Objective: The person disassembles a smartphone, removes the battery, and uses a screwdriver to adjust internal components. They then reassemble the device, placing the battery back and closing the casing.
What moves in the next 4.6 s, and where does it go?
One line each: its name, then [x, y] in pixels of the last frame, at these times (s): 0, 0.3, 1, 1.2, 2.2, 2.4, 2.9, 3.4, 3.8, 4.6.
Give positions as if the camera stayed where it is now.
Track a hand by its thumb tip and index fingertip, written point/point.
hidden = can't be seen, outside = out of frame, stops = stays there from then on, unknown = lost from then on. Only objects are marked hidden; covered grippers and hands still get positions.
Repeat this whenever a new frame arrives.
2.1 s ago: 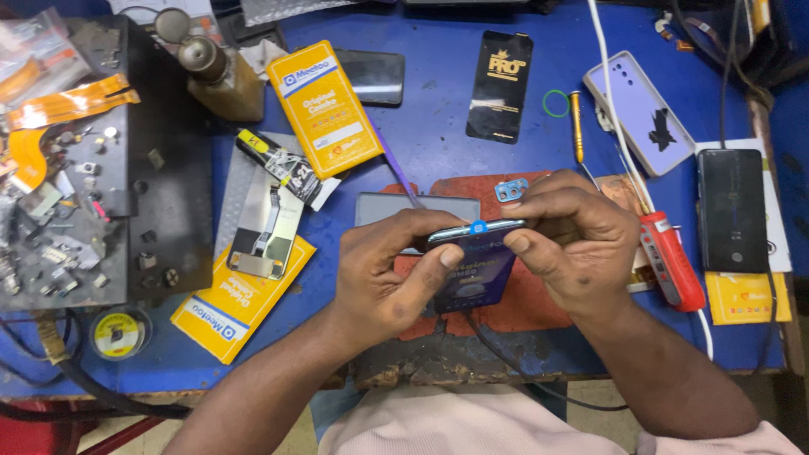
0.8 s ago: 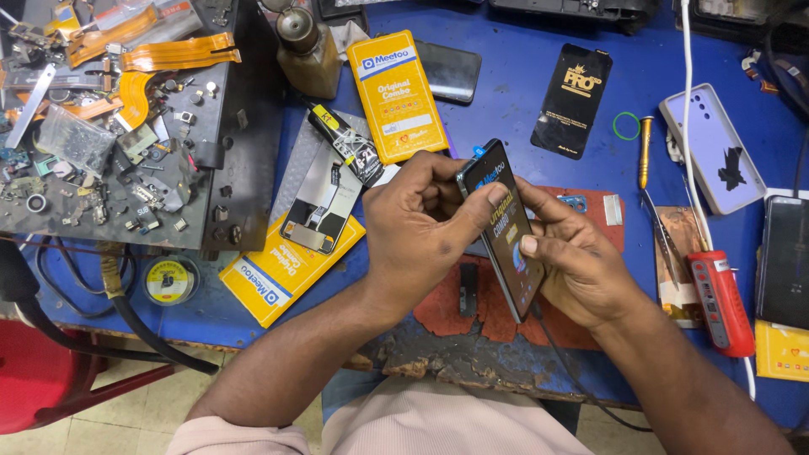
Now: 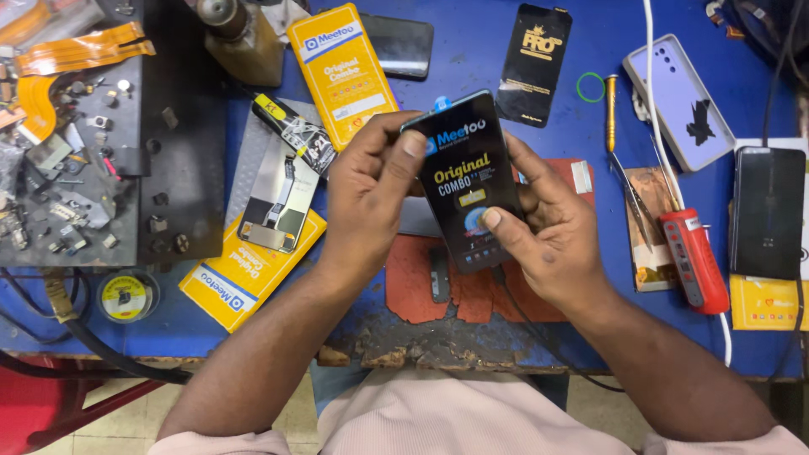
smartphone with open back and printed screen film: [465, 181] [466, 167] [458, 182] [459, 187] [461, 162] [461, 159] [475, 155] [436, 177] [462, 200] [483, 229]
left hand: [412, 140]/[431, 129] [462, 182]/[464, 162] [437, 176]/[440, 163] [438, 179]/[438, 168] [483, 200]/[477, 173] [478, 199]/[472, 171] [480, 196]/[455, 139] [466, 203]/[474, 134] [485, 226]/[496, 196] [497, 255]/[508, 221]
right hand: [490, 213]/[506, 136] [493, 211]/[531, 125] [496, 219]/[513, 208] [495, 221]/[514, 211] [517, 182]/[517, 182] [515, 185]/[510, 178] [505, 199]/[526, 188] [464, 262]/[471, 231] [504, 218]/[506, 175] [516, 203]/[511, 176]

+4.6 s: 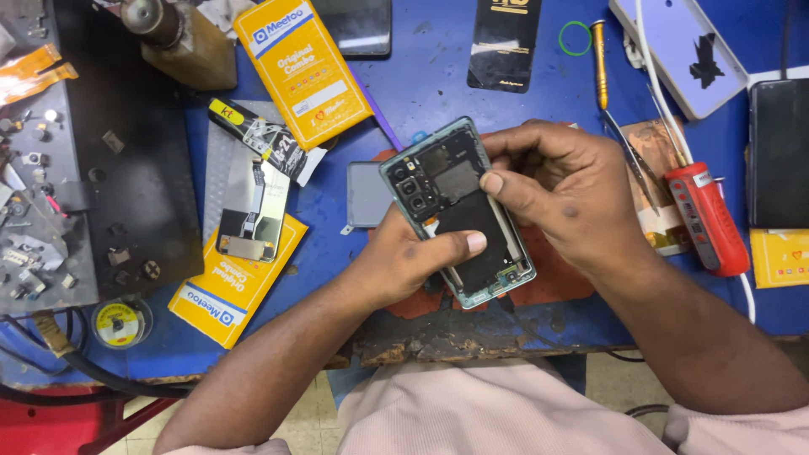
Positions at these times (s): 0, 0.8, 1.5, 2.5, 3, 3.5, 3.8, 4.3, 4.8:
smartphone with open back and printed screen film: [458, 212] [458, 216] [453, 209] [400, 169] [386, 168] stops
left hand: [475, 240]/[487, 198] [476, 242]/[491, 202] [472, 233]/[491, 191] [417, 183]/[422, 120] [410, 178]/[413, 119] [413, 183]/[412, 124] [413, 183]/[412, 124] [409, 182]/[413, 118] [406, 181]/[412, 115]
right hand: [490, 179]/[482, 149] [479, 177]/[475, 118] [490, 156]/[478, 117] [490, 171]/[486, 158] [496, 221]/[464, 209] [477, 226]/[456, 215] [480, 231]/[462, 216] [504, 209]/[465, 199] [503, 214]/[464, 202]

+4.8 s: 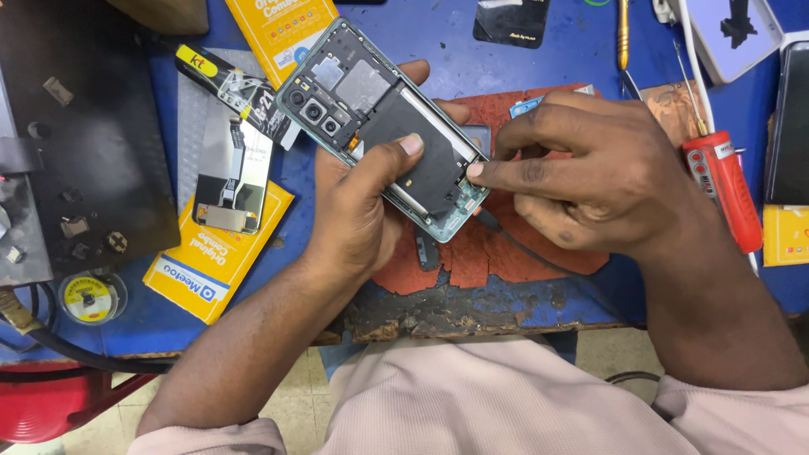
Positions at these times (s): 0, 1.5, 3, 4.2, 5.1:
smartphone with open back and printed screen film: [386, 130] [390, 121] [430, 93] [439, 98] [723, 10]
gray phone back cover: [376, 162] [376, 162] [376, 162] hidden [424, 168]
left hand: [410, 145]/[418, 69] [421, 151]/[426, 60] [434, 131]/[433, 96] [443, 143]/[441, 103] [393, 211]/[422, 101]
right hand: [517, 186]/[476, 172] [545, 119]/[538, 108] [485, 154]/[486, 98] [486, 156]/[481, 114] [751, 48]/outside

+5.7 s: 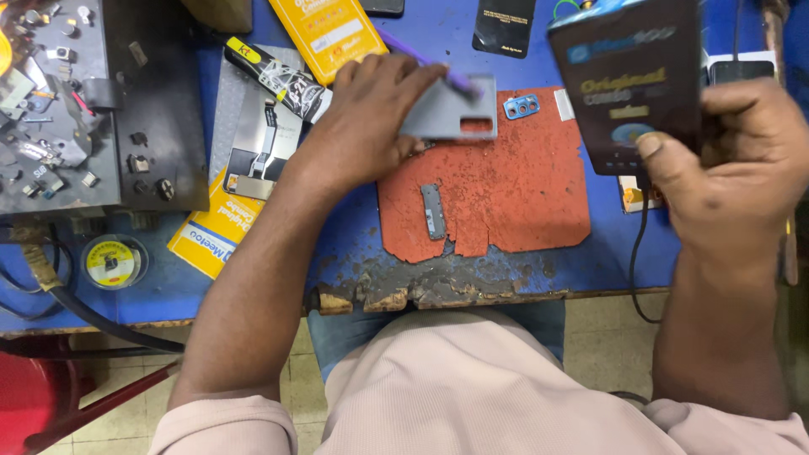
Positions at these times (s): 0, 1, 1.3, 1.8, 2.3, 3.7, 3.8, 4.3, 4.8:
smartphone with open back and printed screen film: [632, 83] [580, 113] [509, 172] [448, 217] [452, 222] stops
gray phone back cover: [436, 107] [432, 86] stops
small black speaker module: [434, 211] [438, 215] [365, 36] [495, 154] [499, 203] [607, 202] [585, 198] [553, 196] [553, 197]
purple cleaning brush: [423, 62] [446, 42] [446, 42] [446, 42] [446, 42] hidden hidden hidden hidden
left hand: [417, 152]/[439, 64] [431, 212]/[433, 210] [381, 55]/[341, 31] [465, 156]/[480, 139] [492, 208]/[508, 170] [465, 233]/[491, 217] [469, 232]/[496, 207] [446, 230]/[501, 222] [448, 228]/[496, 222]
right hand: [646, 134]/[689, 120] [604, 150]/[613, 124] [537, 189]/[542, 176] [477, 257]/[463, 225] [518, 216]/[533, 181] [612, 219]/[602, 166] [592, 210]/[584, 165] [560, 202]/[569, 162] [560, 202]/[572, 164]

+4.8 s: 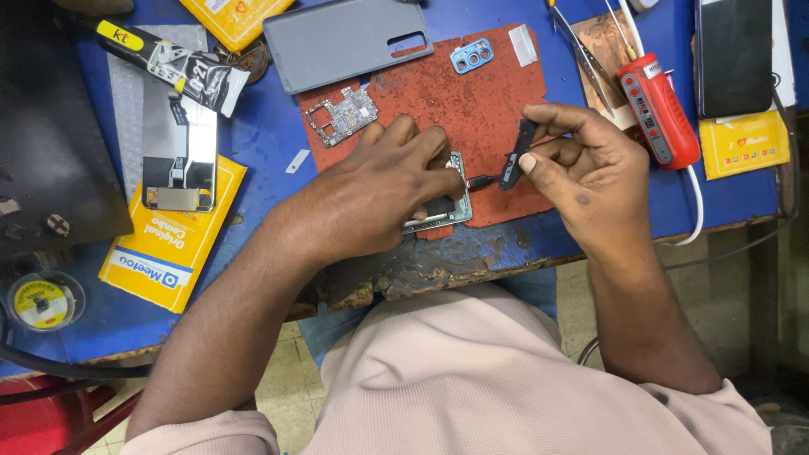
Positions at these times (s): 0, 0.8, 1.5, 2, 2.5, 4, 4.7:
small black speaker module: [517, 154] [496, 181] [509, 288] [494, 286] [503, 286] [494, 202] [490, 183]
left hand: [401, 207]/[454, 193] [412, 210]/[442, 192] [417, 210]/[442, 170] [409, 208]/[448, 189] [409, 211]/[450, 177] [409, 208]/[456, 201] [424, 207]/[453, 194]
right hand: [526, 160]/[535, 111] [503, 184]/[504, 141] [515, 277]/[464, 204] [502, 276]/[454, 206] [507, 274]/[458, 204] [505, 189]/[497, 149] [503, 180]/[503, 146]

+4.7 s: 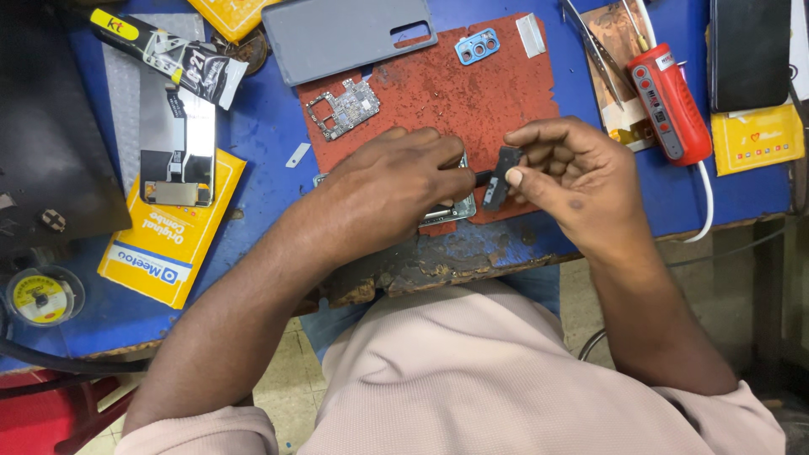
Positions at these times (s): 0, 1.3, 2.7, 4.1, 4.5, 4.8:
small black speaker module: [501, 178] [463, 186] hidden [466, 183] stops
left hand: [432, 202]/[462, 189] [430, 207]/[441, 193] [423, 209]/[439, 195] [453, 173]/[443, 141] [455, 192]/[448, 148] [458, 225]/[444, 163]
right hand: [514, 175]/[515, 139] [464, 206]/[451, 154] [467, 226]/[477, 192] unknown

